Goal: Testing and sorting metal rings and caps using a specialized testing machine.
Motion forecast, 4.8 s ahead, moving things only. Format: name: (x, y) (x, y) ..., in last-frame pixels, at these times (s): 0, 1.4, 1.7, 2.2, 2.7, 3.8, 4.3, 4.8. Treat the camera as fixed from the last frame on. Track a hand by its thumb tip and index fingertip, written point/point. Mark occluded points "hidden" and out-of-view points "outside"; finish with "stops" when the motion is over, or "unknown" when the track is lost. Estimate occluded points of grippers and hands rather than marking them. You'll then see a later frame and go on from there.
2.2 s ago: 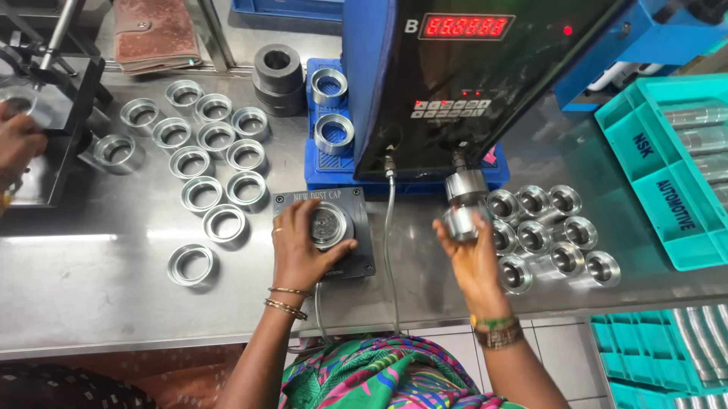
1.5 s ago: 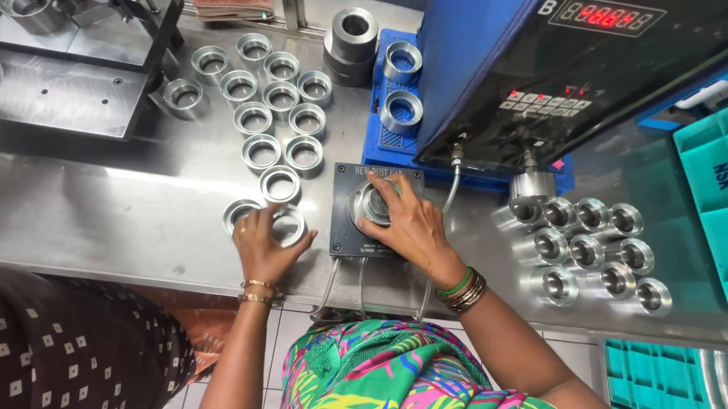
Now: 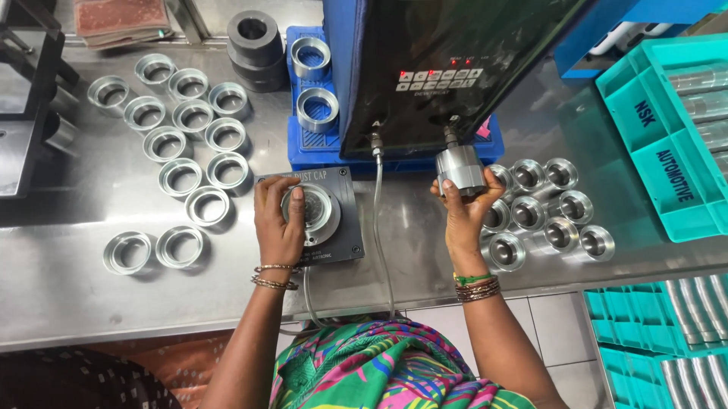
shiny metal ring: (307, 208) (310, 213) (269, 198) (217, 255) (177, 249) hidden hidden hidden
shiny metal ring: (462, 182) (456, 205) (376, 211) (310, 207) (305, 206) (310, 206) (235, 187) (112, 244)
shiny metal ring: (494, 214) (494, 214) (494, 214) (494, 214) (435, 251) (458, 188) (333, 204) (314, 208)
shiny metal ring: (506, 251) (506, 251) (506, 251) (506, 251) (506, 251) (506, 251) (506, 251) (484, 228)
left hand: (300, 190)/(298, 183) (340, 231)/(308, 188) (323, 204)/(277, 161) (256, 265)/(222, 232) (301, 192)/(299, 177) (323, 206)/(304, 183) (287, 191)/(233, 158) (207, 219)/(176, 201)
right hand: (448, 181)/(484, 168) (471, 189)/(456, 183) (361, 229)/(380, 182) (334, 224)/(347, 181) (418, 264)/(440, 226) (477, 177)/(454, 174) (312, 227)/(322, 170) (448, 222)/(468, 211)

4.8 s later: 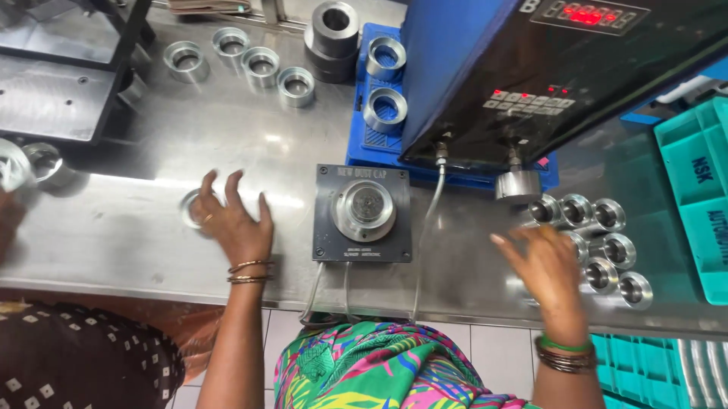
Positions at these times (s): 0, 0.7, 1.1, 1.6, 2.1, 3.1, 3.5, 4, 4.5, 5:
shiny metal ring: (365, 204) (364, 204) (368, 206) (376, 209) (277, 198) (223, 214) stops
shiny metal ring: (532, 256) (506, 218) (519, 203) (493, 247) (374, 208) (381, 205) (383, 200) (389, 194) (257, 211) (256, 185)
shiny metal ring: (544, 209) (544, 209) (544, 209) (544, 209) (544, 209) (519, 203) (520, 201) (522, 205) (379, 214) (376, 201)
left hand: (261, 197)/(238, 174) (365, 177)/(354, 158) (362, 177)/(354, 159) (397, 229)/(377, 178) (307, 203)/(272, 175) (378, 190)/(367, 174) (380, 193)/(368, 175) (402, 216)/(386, 170) (281, 220)/(252, 198) (335, 191)/(314, 166)
right hand: (495, 242)/(516, 234) (488, 219)/(518, 208) (525, 198)/(526, 194) (507, 237)/(507, 220) (351, 227)/(366, 175) (506, 207)/(541, 197) (572, 197)/(512, 187) (550, 197)/(521, 189) (362, 236)/(383, 182) (539, 249)/(571, 247)

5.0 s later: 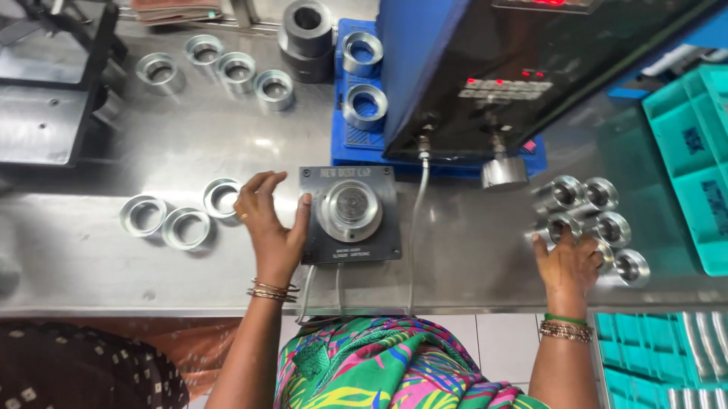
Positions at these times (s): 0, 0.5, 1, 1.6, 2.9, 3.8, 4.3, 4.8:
shiny metal ring: (351, 204) (344, 208) (343, 209) (357, 203) (220, 245) stops
shiny metal ring: (563, 228) (485, 215) (496, 192) (467, 236) (353, 212) (354, 208) (273, 196) (264, 224)
shiny metal ring: (566, 191) (566, 191) (566, 191) (566, 191) (483, 233) (492, 209) (355, 204) (348, 204)
shiny metal ring: (599, 256) (599, 256) (599, 256) (599, 256) (599, 256) (599, 256) (599, 256) (537, 249)
left hand: (308, 198)/(284, 175) (332, 189)/(318, 168) (334, 190)/(319, 172) (381, 219)/(362, 172) (337, 185)/(313, 163) (372, 221)/(337, 178) (321, 196)/(277, 160) (292, 230)/(262, 204)
right hand: (525, 235)/(557, 229) (469, 219)/(499, 206) (509, 188)/(504, 181) (477, 225)/(473, 210) (468, 237)/(484, 220) (513, 201)/(489, 193) (344, 231)/(352, 174) (532, 225)/(551, 221)

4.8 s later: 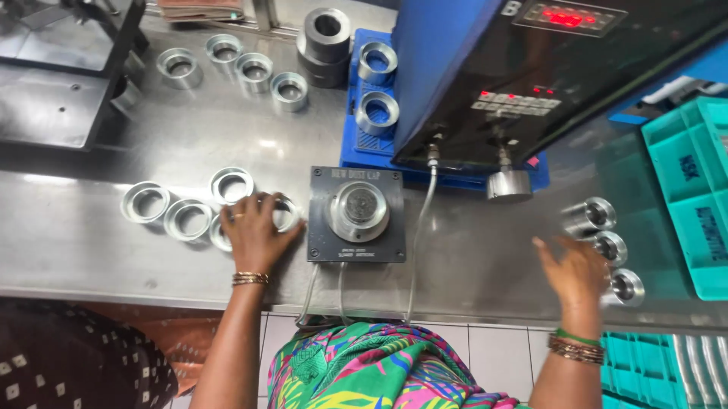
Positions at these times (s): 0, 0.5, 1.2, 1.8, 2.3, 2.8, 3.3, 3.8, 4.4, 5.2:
shiny metal ring: (281, 214) (285, 182) stops
shiny metal ring: (361, 204) (357, 205) (357, 203) (359, 205) (374, 203) (272, 227) (281, 208) (249, 189) stops
shiny metal ring: (540, 263) (493, 255) (510, 207) (506, 202) (485, 236) (361, 212) (357, 206) (357, 206) (360, 203) (294, 193)
shiny metal ring: (626, 286) (626, 286) (626, 286) (626, 286) (626, 286) (626, 286) (622, 283) (512, 230) (516, 198) (404, 202)
left hand: (304, 224)/(277, 196) (356, 192)/(344, 171) (362, 194)/(354, 178) (365, 194)/(357, 181) (396, 221)/(379, 177) (302, 232)/(268, 207) (297, 212)/(278, 186) (341, 178)/(330, 159) (374, 196)/(366, 183) (327, 201)/(295, 170)
right hand: (539, 242)/(557, 239) (478, 251)/(496, 236) (512, 202)/(529, 198) (536, 195)/(510, 190) (484, 236)/(495, 216) (344, 235)/(354, 185) (572, 283)/(617, 282) (495, 230)/(519, 216) (545, 193)/(494, 186) (362, 227)/(380, 177)

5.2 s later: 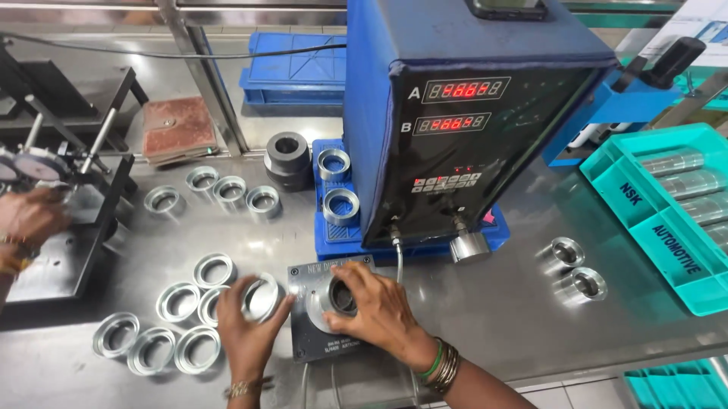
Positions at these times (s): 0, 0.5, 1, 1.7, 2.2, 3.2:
shiny metal ring: (262, 299) (273, 318) (263, 305) stops
shiny metal ring: (345, 293) (345, 295) (347, 298) (357, 297) (355, 290) (246, 369)
shiny metal ring: (587, 284) (587, 284) (564, 300) (476, 267) (475, 258) (332, 300)
left hand: (293, 300)/(259, 278) (297, 329)/(274, 304) (322, 279)/(312, 267) (318, 275)/(324, 268) (319, 273)/(326, 268) (279, 361)/(244, 338)
right hand: (326, 319)/(336, 268) (326, 332)/(334, 277) (545, 314)/(563, 302) (471, 270)/(490, 257) (474, 258)/(481, 242) (318, 319)/(320, 271)

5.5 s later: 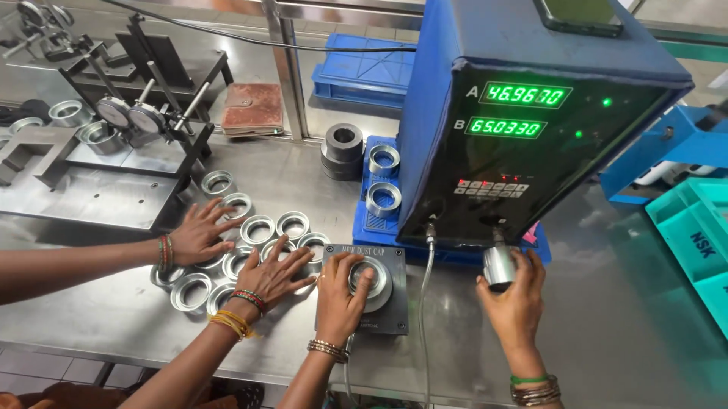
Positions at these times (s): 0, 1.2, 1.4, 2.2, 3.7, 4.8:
shiny metal ring: (364, 278) (250, 278) stops
shiny metal ring: (499, 268) (359, 273) (371, 281) (372, 282) (193, 253) (169, 271)
left hand: (373, 276)/(361, 258) (315, 286)/(293, 264) (398, 298)/(374, 252) (382, 316)/(359, 257) (227, 269)/(210, 244) outside
right hand: (480, 277)/(525, 252) (361, 298)/(372, 249) (428, 302)/(432, 284) (472, 351)/(479, 341) (504, 354)/(512, 347) (476, 343)/(479, 336)

